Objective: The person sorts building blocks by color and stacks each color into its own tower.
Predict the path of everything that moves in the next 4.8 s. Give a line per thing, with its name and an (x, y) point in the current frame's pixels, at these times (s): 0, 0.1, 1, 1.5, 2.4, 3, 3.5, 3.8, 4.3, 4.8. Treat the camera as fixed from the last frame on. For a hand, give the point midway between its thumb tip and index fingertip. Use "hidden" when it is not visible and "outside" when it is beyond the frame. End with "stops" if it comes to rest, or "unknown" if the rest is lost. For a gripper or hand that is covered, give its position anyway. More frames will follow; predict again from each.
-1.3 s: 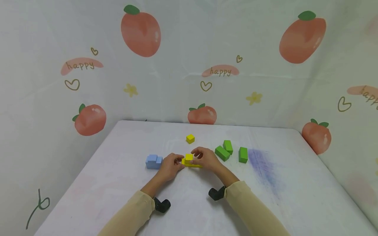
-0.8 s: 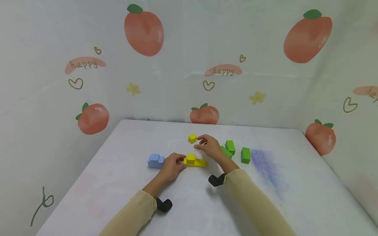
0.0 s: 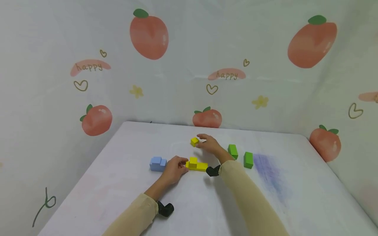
yellow cube block: (194, 142) (194, 142) (195, 143) (195, 144) (198, 148) (203, 154) (203, 161) stops
right hand: (195, 141) (194, 141) (194, 143) (195, 144) (199, 147) (203, 154) (204, 162) stops

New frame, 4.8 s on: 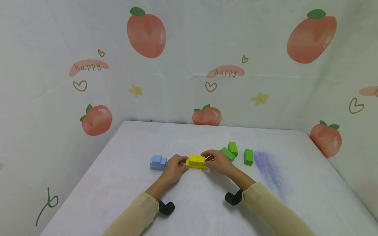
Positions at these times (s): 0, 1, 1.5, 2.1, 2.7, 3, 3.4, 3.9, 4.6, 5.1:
green rectangular block: (228, 154) (228, 154) (228, 154) (228, 154) (228, 154) (228, 154) (229, 153) (229, 154) (230, 159) (231, 164)
left hand: (187, 164) (186, 164) (185, 162) (196, 159) (219, 155) (224, 154) (226, 153) (225, 152) (226, 156) (227, 163)
right hand: (201, 161) (210, 159) (219, 158) (229, 157) (231, 158) (231, 158) (231, 158) (231, 158) (233, 162) (237, 166)

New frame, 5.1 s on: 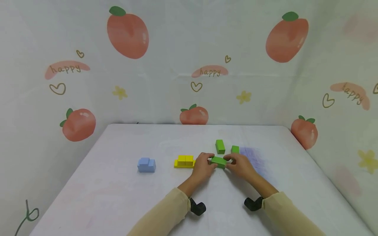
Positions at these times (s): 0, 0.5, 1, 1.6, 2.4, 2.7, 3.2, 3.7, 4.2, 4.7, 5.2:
green rectangular block: (219, 162) (220, 167) (220, 169) stops
green rectangular block: (235, 150) (235, 150) (235, 150) (235, 150) (235, 152) (234, 152) (234, 154) (233, 154) (225, 158) (221, 164) (221, 165)
left hand: (215, 161) (214, 166) stops
right hand: (224, 163) (225, 167) (226, 169) (230, 157) (234, 153) (235, 154) (237, 156) (237, 154) (228, 158) (225, 163) (224, 165)

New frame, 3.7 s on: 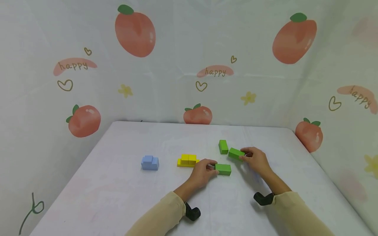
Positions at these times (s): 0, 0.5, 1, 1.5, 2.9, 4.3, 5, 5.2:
green rectangular block: (236, 155) (229, 158) (225, 164) stops
right hand: (240, 155) (232, 159) (228, 163) (228, 165) (230, 151) (223, 148) (229, 149) (231, 148)

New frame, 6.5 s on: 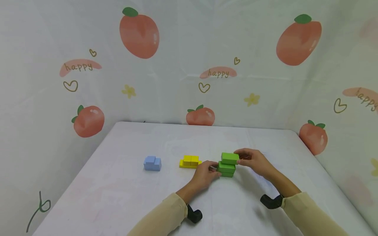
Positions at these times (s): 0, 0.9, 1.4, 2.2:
left hand: (219, 171) (219, 171) (219, 170) (212, 174)
right hand: (235, 158) (232, 162) (232, 162) (244, 158)

